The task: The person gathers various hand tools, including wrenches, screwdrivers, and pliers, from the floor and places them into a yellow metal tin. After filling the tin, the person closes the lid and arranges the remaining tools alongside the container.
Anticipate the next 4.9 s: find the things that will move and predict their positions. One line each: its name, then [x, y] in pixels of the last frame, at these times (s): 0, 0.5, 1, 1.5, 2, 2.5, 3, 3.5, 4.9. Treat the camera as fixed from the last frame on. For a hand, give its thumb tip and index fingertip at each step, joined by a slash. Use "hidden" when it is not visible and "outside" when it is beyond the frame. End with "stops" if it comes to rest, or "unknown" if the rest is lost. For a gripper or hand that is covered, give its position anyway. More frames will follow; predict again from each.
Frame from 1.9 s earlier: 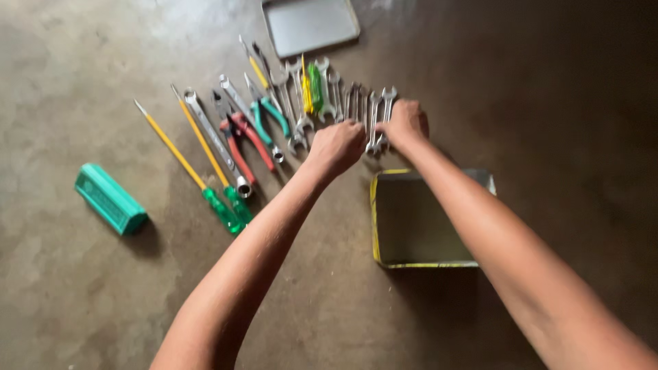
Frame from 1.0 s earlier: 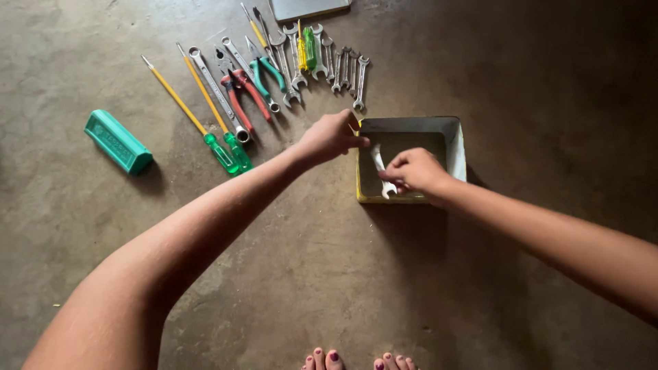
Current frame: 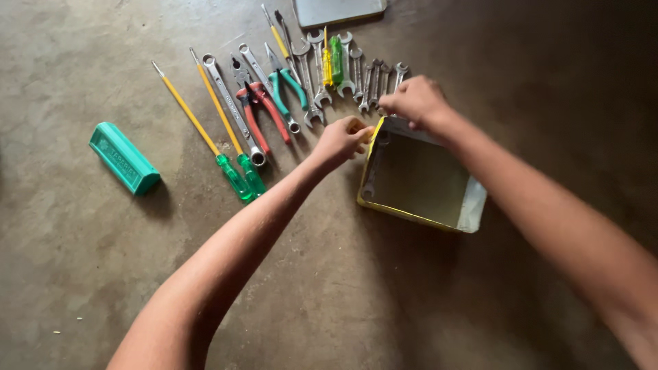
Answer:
silver open-end wrench: [397, 82] [395, 95] [421, 119] [405, 191] [401, 199] stops
dark open-end wrench: [387, 82] [387, 82] [387, 82] [387, 82] [387, 82] [385, 88] [394, 107] [431, 111] [413, 198]
left hand: [372, 129]/[367, 134] [388, 157]/[379, 156] [393, 162]/[381, 168] [395, 164]/[382, 174] [396, 171]/[376, 167] [398, 170]/[366, 152] [391, 170]/[364, 156] [390, 171]/[365, 156] [395, 180]/[334, 114]
right hand: [383, 104]/[393, 111] [388, 98]/[405, 101] [427, 119]/[434, 99] [412, 191]/[421, 179] [398, 138]/[407, 132] [376, 98]/[390, 102] [383, 108]/[398, 111] [436, 118]/[433, 126] [379, 95]/[385, 94]

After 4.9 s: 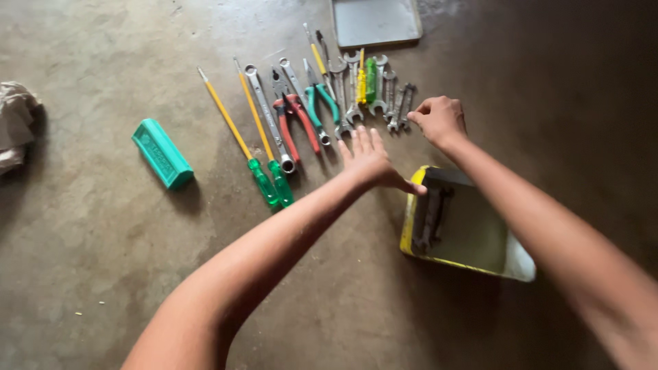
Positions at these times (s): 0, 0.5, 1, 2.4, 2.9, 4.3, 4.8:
small dark wrench: [408, 106] [413, 117] [470, 190] [451, 224] stops
small silver wrench: [398, 109] [406, 127] [406, 129] [404, 126] [457, 133] [458, 231] [458, 231]
left hand: [422, 195]/[367, 129] [421, 194]/[365, 129] [419, 185]/[367, 131] [419, 195]/[366, 123] [418, 194]/[374, 114] [405, 214]/[370, 130] [411, 214]/[362, 141]
right hand: [410, 114]/[416, 114] [407, 129]/[418, 135] [465, 208]/[470, 215] [397, 132]/[414, 135] [453, 140]/[451, 148] [418, 126]/[421, 125] [384, 106]/[401, 106]

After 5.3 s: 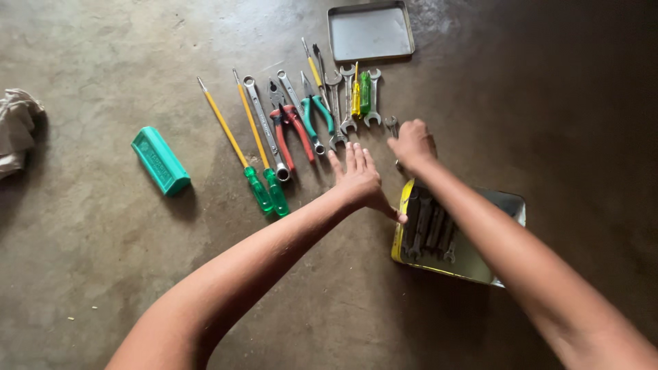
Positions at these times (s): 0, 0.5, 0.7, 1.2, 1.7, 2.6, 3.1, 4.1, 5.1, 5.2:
short silver wrench: [395, 140] [383, 143] [383, 143] [389, 158] [462, 152] [450, 210] [451, 216] [453, 228] stops
wide silver open-end wrench: [373, 98] [373, 98] [373, 98] [373, 98] [373, 98] [373, 98] [373, 98] [373, 98] [395, 133] [391, 131]
left hand: [402, 226]/[361, 149] [401, 225]/[362, 148] [394, 228]/[363, 149] [404, 225]/[361, 152] [403, 226]/[369, 148] [397, 209]/[388, 147] [419, 207]/[414, 141] [348, 126]/[354, 99] [396, 150]/[370, 130] [390, 140]/[376, 135]
right hand: [390, 141]/[404, 136] [402, 150]/[411, 144] [392, 161]/[388, 149] [401, 162]/[398, 153] [455, 155]/[467, 138] [456, 197]/[461, 186] [419, 193]/[436, 183] [397, 113]/[389, 111] [445, 128]/[445, 129] [447, 124]/[446, 124]

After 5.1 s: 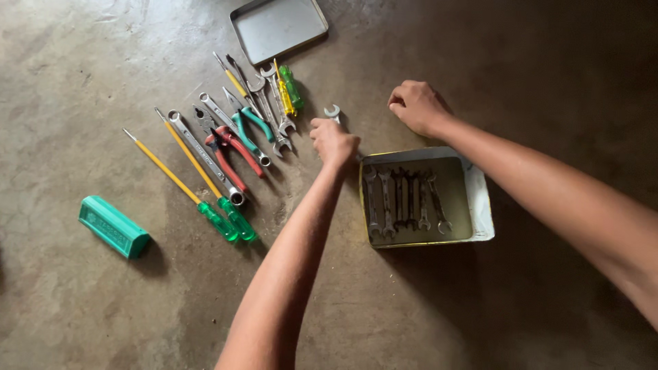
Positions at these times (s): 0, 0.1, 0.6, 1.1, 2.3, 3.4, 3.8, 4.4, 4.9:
wide silver open-end wrench: [339, 132] [335, 131] [440, 160] [456, 204] [459, 210] stops
long silver open-end wrench: [268, 115] [268, 115] [268, 115] [268, 115] [262, 119] [320, 214] [308, 222] [302, 245] [296, 234]
left hand: [353, 141]/[319, 129] [343, 133]/[328, 131] [441, 154]/[432, 158] [448, 200]/[442, 199] [287, 150]/[287, 143] [318, 212]/[318, 208] [315, 223]/[313, 220] [301, 250]/[306, 244] [295, 246]/[294, 246]
right hand: [393, 106]/[393, 106] [393, 102]/[393, 101] [436, 111]/[437, 106] [472, 156]/[466, 147] [353, 157]/[358, 154] [372, 149]/[373, 147] [396, 157]/[397, 156] [402, 187]/[402, 182] [403, 196]/[407, 189]

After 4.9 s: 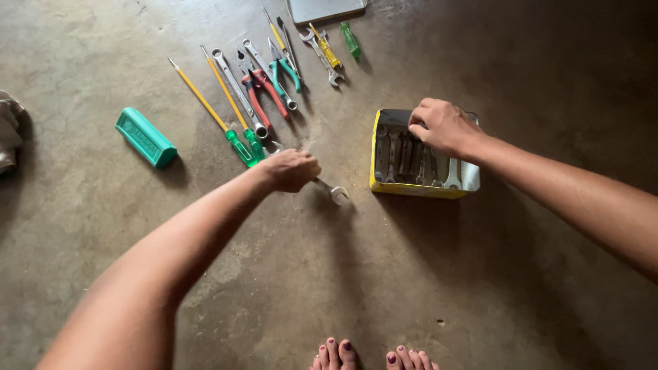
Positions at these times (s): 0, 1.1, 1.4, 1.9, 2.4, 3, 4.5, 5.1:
long silver open-end wrench: [307, 173] [428, 148] [426, 163] [414, 166] stops
large silver open-end wrench: [322, 58] [322, 58] [322, 58] [322, 58] [322, 58] [331, 93] [412, 145] [421, 151]
left hand: [308, 176]/[306, 176] [425, 146]/[436, 145] [416, 156]/[426, 155] [386, 142]/[394, 122] [323, 138]/[317, 119] [326, 159]/[327, 134] [374, 152]/[377, 119] [373, 154]/[378, 120]
right hand: [412, 128]/[416, 127] [443, 166]/[448, 155] [443, 168]/[439, 159] [434, 178]/[431, 170] [367, 92]/[370, 91] [331, 118]/[348, 106] [421, 156]/[426, 149] [435, 162]/[438, 156]

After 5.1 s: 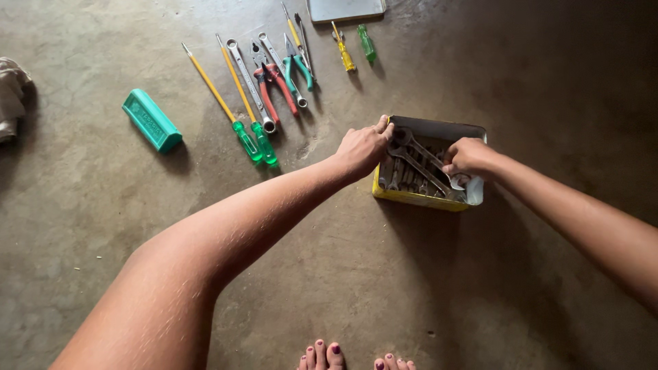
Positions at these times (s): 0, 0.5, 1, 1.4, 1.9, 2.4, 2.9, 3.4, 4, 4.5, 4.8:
small yellow screwdriver: [344, 50] [344, 50] [344, 50] [344, 50] [344, 50] [337, 44] [385, 79] [453, 148] stops
left hand: [383, 157]/[391, 123] [382, 156]/[390, 123] [384, 156]/[389, 122] [385, 157]/[390, 121] [367, 143]/[363, 106] [332, 162]/[336, 104] [334, 148]/[336, 107] [342, 136]/[343, 119] [342, 128]/[350, 104] [308, 60]/outside [303, 33]/outside
right hand: [444, 171]/[447, 165] [451, 172]/[453, 164] [439, 171]/[432, 163] [452, 159]/[454, 156] [421, 106]/[424, 104] [337, 81]/[337, 63] [406, 93]/[398, 88] [463, 153]/[455, 148] [445, 127]/[444, 116] [335, 55]/[358, 33] [345, 3]/outside

